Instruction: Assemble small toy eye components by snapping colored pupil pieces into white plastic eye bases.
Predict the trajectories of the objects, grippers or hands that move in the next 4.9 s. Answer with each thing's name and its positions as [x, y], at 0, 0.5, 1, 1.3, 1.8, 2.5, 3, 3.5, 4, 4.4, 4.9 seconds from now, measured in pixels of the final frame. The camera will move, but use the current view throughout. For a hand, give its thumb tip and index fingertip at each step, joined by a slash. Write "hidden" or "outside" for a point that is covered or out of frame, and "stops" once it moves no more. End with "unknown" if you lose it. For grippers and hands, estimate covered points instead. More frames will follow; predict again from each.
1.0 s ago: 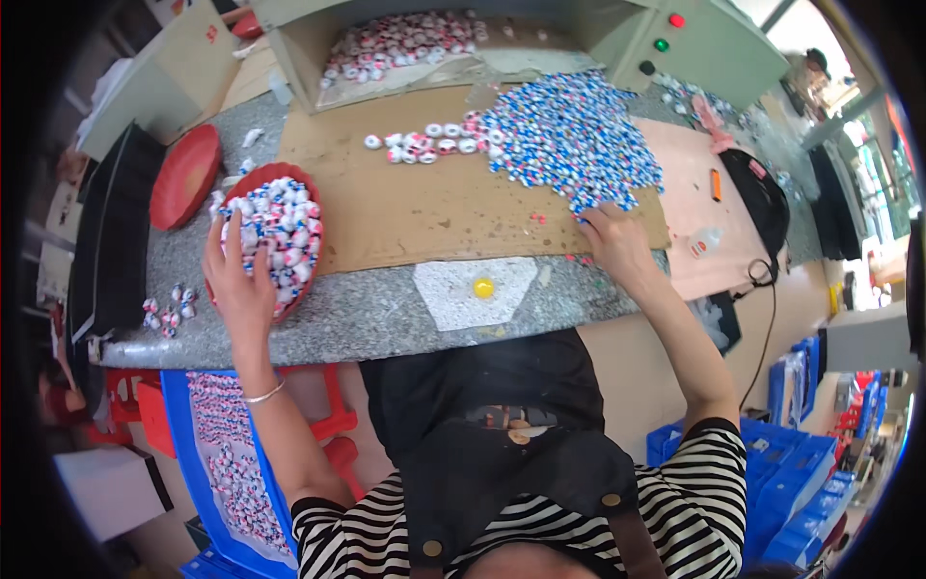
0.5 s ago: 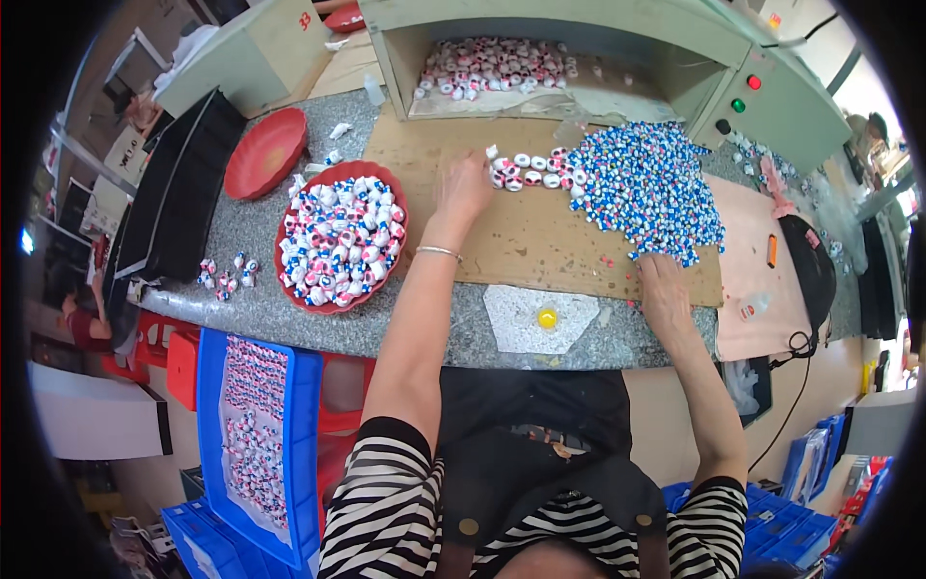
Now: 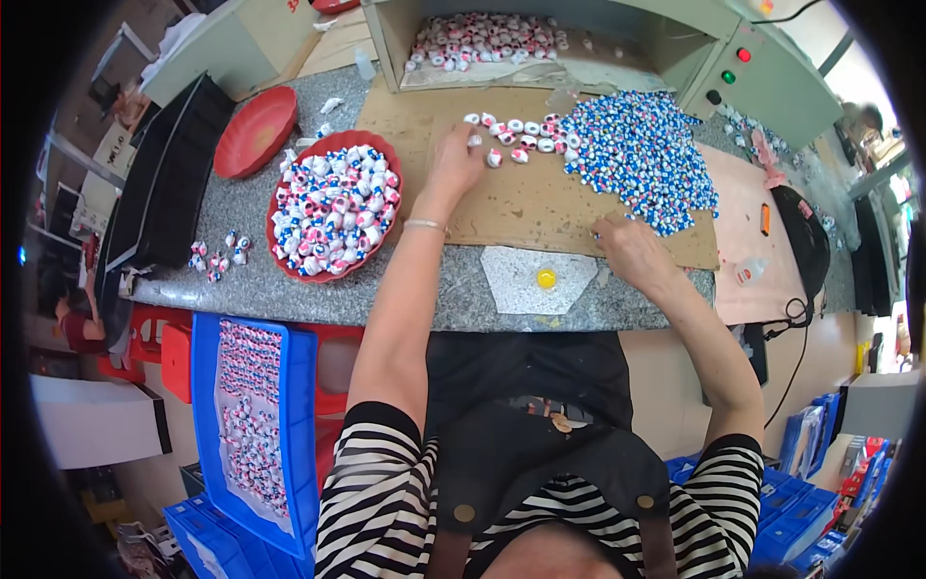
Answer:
white and pink toy eye base: [475, 140] [471, 273] [498, 281] [540, 289] [517, 282] hidden hidden hidden hidden hidden hidden
white and pink toy eye base: [495, 156] [495, 156] [495, 156] [495, 156] [495, 156] [500, 155] [501, 259] [496, 283] [550, 300] [514, 285] hidden
small blue pupil piece: hidden [560, 270] [556, 277] [552, 282] [531, 281] hidden hidden hidden hidden hidden hidden
small blue pupil piece: hidden hidden hidden hidden hidden [604, 225] [587, 248] [577, 269] [564, 296] [527, 285] hidden
left hand: [479, 147]/[477, 135] [473, 285]/[471, 258] [504, 297]/[498, 270] [534, 300]/[538, 274] [505, 288]/[516, 272] [503, 163]/[501, 146] [496, 269]/[499, 248] [501, 300]/[496, 268] [547, 311]/[559, 288] [501, 289]/[515, 275] [473, 187]/[475, 168]
right hand: [607, 240]/[604, 235] [571, 274]/[567, 265] [570, 282]/[559, 271] [562, 286]/[556, 281] [569, 288]/[563, 276] [613, 231]/[607, 221] [595, 256]/[592, 247] [568, 282]/[556, 274] [569, 298]/[561, 290] [553, 290]/[543, 276] [634, 208]/[631, 204]

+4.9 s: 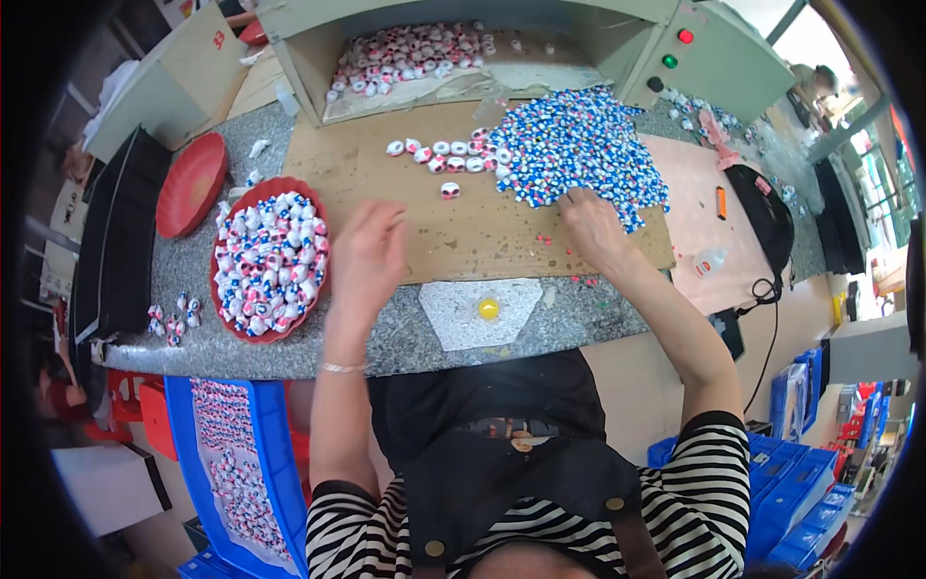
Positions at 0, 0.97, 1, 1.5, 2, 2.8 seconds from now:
white and pink toy eye base: [450, 190] [417, 330] [420, 328] [450, 321] [476, 342] hidden
small blue pupil piece: hidden [504, 303] [499, 306] [491, 302] [488, 339] hidden
left hand: [395, 229]/[394, 209] [428, 343]/[417, 309] [430, 341]/[419, 308] [455, 332]/[448, 308] [476, 340]/[491, 329] [409, 168]/[415, 152]
right hand: [572, 216]/[568, 212] [519, 307]/[508, 298] [516, 309]/[504, 300] [503, 312]/[496, 303] [491, 344]/[484, 337] [548, 226]/[538, 214]

